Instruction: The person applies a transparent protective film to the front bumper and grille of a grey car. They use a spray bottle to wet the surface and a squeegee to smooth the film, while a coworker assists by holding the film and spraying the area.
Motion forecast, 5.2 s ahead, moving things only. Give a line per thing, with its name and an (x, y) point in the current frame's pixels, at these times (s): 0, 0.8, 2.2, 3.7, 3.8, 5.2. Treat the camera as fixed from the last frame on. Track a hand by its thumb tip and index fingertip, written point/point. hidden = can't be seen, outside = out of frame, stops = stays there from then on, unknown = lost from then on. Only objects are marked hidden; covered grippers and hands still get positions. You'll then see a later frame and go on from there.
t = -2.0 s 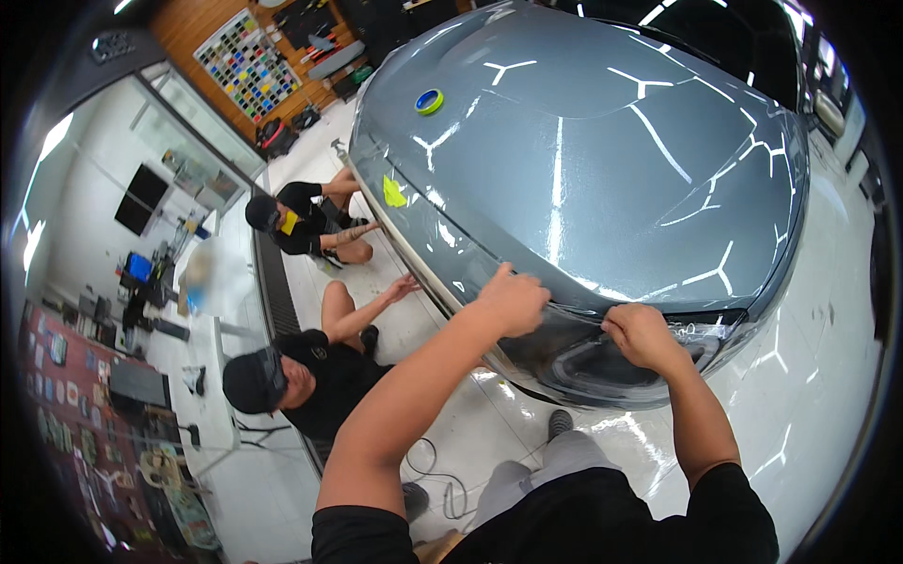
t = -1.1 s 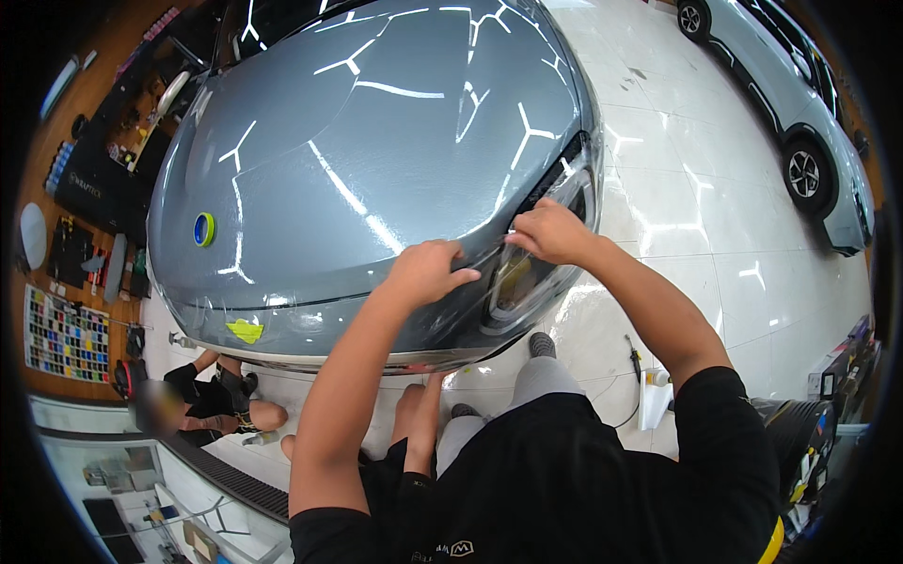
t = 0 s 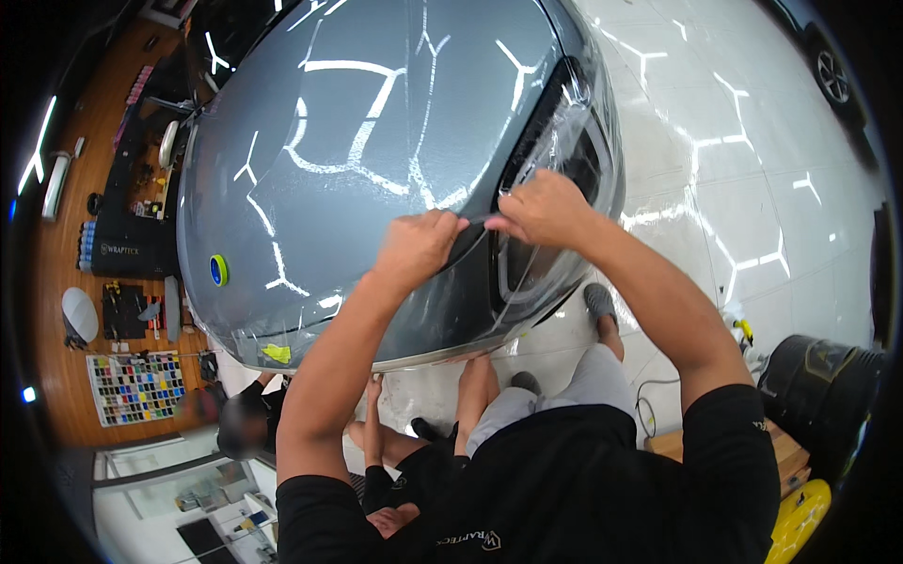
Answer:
transparent protective film: (416, 324) (334, 358) (363, 301) stops
left hand: (465, 227)/(445, 233) (473, 218)/(455, 218) (539, 522)/(545, 522) (418, 508)/(414, 503) (418, 508)/(414, 502) (440, 547)/(437, 539)
right hand: (492, 226)/(522, 214) (489, 216)/(505, 186) (605, 410)/(607, 401) (560, 529)/(563, 522) (560, 529)/(563, 522) (519, 526)/(520, 523)

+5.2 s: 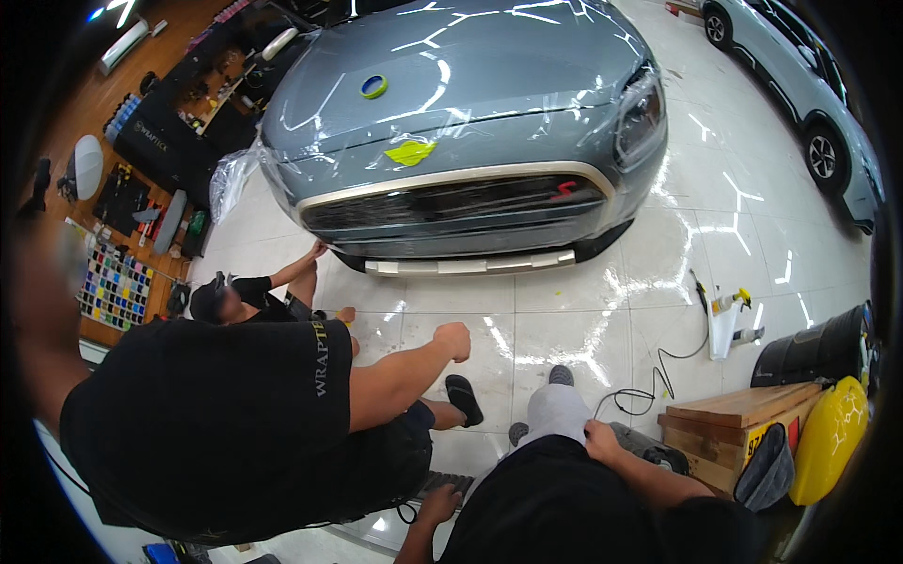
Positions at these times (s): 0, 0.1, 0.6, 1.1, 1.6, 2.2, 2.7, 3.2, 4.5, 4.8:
transparent protective film: (444, 202) (444, 202) (444, 202) (444, 202) (444, 202) (444, 202) (431, 158) (443, 159) (452, 142) (467, 136)
left hand: (460, 494)/(453, 486) (456, 487)/(449, 481) (436, 457)/(430, 455) (423, 406)/(421, 404) (366, 300)/(364, 297) (376, 232)/(358, 223) (386, 252)/(390, 248) (391, 249)/(391, 246) (362, 248)/(363, 241) (364, 242)/(368, 239)
right hand: (583, 435)/(583, 434) (578, 438)/(578, 435) (556, 408)/(555, 403) (564, 396)/(564, 393) (492, 306)/(487, 298) (483, 290)/(481, 282) (478, 300)/(479, 294) (474, 319)/(473, 313) (534, 236)/(537, 230) (546, 235)/(547, 234)

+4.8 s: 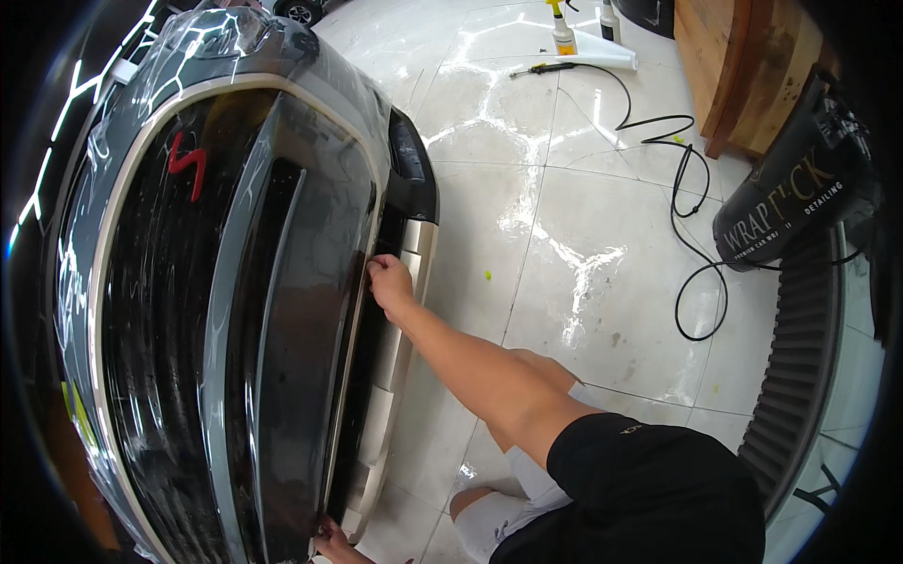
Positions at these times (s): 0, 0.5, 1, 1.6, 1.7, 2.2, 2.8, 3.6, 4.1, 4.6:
transparent protective film: (198, 324) (184, 321) (195, 309) (224, 352) (227, 331) (250, 355) (251, 374) (244, 401) (243, 408) (230, 391)
left hand: (315, 521)/(312, 516) (310, 520)/(309, 518) (310, 497)/(308, 494) (339, 522)/(332, 512) (326, 507)/(319, 498) (343, 525)/(342, 516) (322, 503)/(315, 487) (344, 510)/(338, 493) (357, 518)/(356, 509) (339, 501)/(337, 482)
right hand: (369, 263)/(370, 262) (362, 254)/(363, 256) (396, 217)/(387, 228) (412, 234)/(404, 248) (417, 220)/(407, 232) (421, 242)/(413, 255) (404, 218)/(397, 219) (409, 217)/(401, 228) (417, 227)/(419, 219) (396, 226)/(398, 219)

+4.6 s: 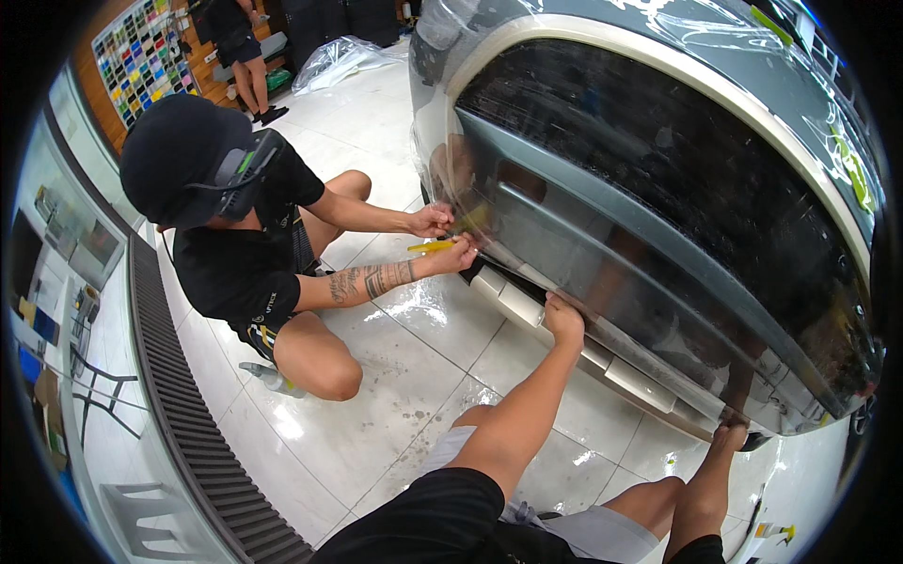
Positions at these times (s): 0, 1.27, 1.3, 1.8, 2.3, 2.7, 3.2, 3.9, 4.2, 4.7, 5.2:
transparent protective film: (663, 190) (678, 173) (656, 178) (688, 225) (718, 218) (722, 207) (681, 207) (704, 216) (702, 181) stops
left hand: (546, 293)/(561, 292) (557, 297)/(576, 304) (555, 301)/(572, 309) (609, 329)/(606, 325) (613, 322)/(611, 319) (620, 321)/(615, 320) (617, 324)/(614, 321) (581, 319)/(586, 321) (567, 314)/(564, 310) (570, 209)/(567, 160) (542, 276)/(541, 237)
right hand: (742, 413)/(743, 412) (743, 401)/(744, 394) (738, 399)/(739, 391) (751, 409)/(752, 401) (759, 390)/(760, 383) (768, 398)/(767, 394) (753, 399)/(751, 392) (596, 558)/(595, 547) (594, 547)/(591, 535) (636, 537)/(631, 523) (686, 221)/(673, 182)

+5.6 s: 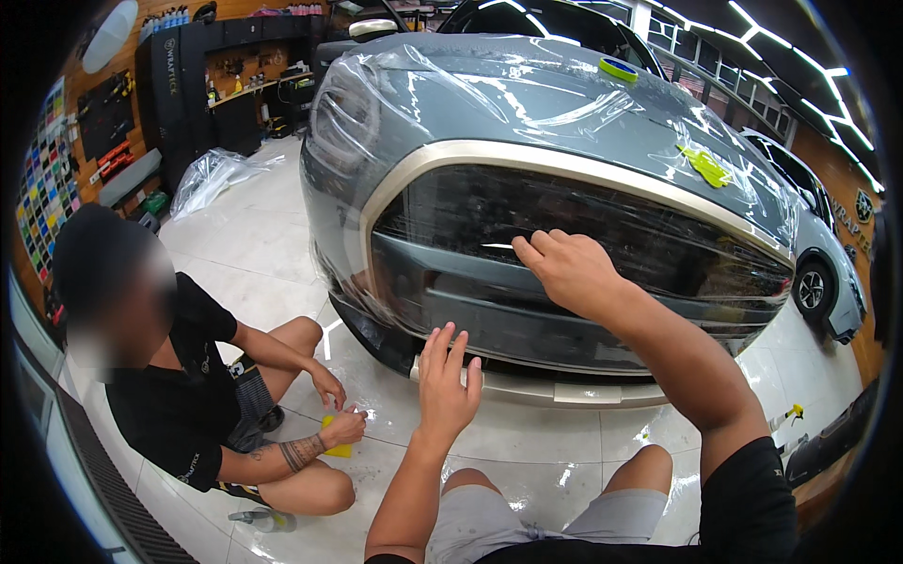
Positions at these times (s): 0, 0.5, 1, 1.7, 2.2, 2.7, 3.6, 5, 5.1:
transparent protective film: (571, 223) (571, 223) (571, 223) (571, 223) (626, 232) (609, 220) (661, 249) (668, 242) (668, 242)
slim utility knife: (506, 247) (484, 247) (481, 242) (490, 233) (503, 226) (526, 235) (591, 249) (611, 254) (611, 254)
left hand: (475, 362)/(464, 336) (479, 300)/(468, 273) (485, 293)/(473, 265) (482, 274)/(472, 247) (481, 246)/(476, 240) (487, 248)/(483, 240) (520, 263)/(522, 255) (574, 259)/(571, 254) (575, 259)/(572, 254)
right hand: (543, 266)/(524, 244) (516, 254)/(499, 237) (510, 241)/(511, 231) (523, 234)/(517, 219) (540, 237)/(524, 220) (563, 255)/(543, 227) (619, 275)/(607, 246) (635, 279)/(628, 253) (634, 278)/(626, 252)

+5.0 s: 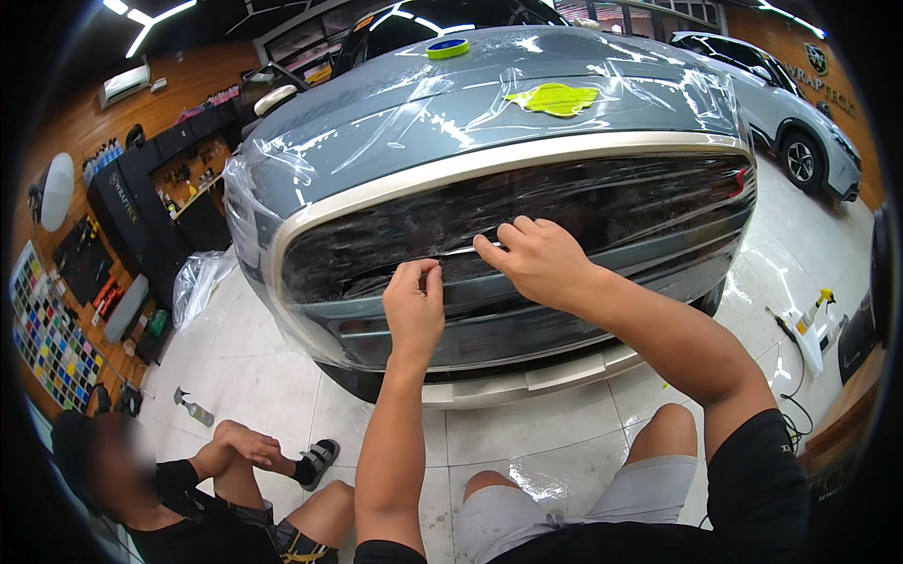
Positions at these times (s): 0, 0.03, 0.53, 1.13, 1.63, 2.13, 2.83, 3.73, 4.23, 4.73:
transparent protective film: (543, 204) (543, 204) (539, 205) (560, 211) (570, 214) (594, 216) (620, 211) (685, 205) (678, 189) (680, 197)
slim utility knife: (467, 250) (467, 249) (497, 244) (550, 231) (552, 235) (592, 227) (629, 223) (688, 212) (707, 207) (716, 202)
left hand: (435, 269)/(433, 265) (436, 269)/(434, 264) (434, 280)/(435, 276) (487, 266)/(481, 248) (517, 255)/(516, 251) (516, 270)/(518, 264) (579, 259)/(574, 245) (647, 248)/(644, 225) (680, 233)/(676, 216) (699, 220)/(693, 209)
right hand: (509, 262)/(484, 241) (508, 262)/(483, 241) (539, 258)/(514, 234) (589, 247)/(569, 225) (588, 249)/(568, 229) (626, 241)/(609, 222) (658, 236)/(645, 219) (709, 228)/(699, 211) (726, 219)/(718, 204) (735, 214)/(729, 200)

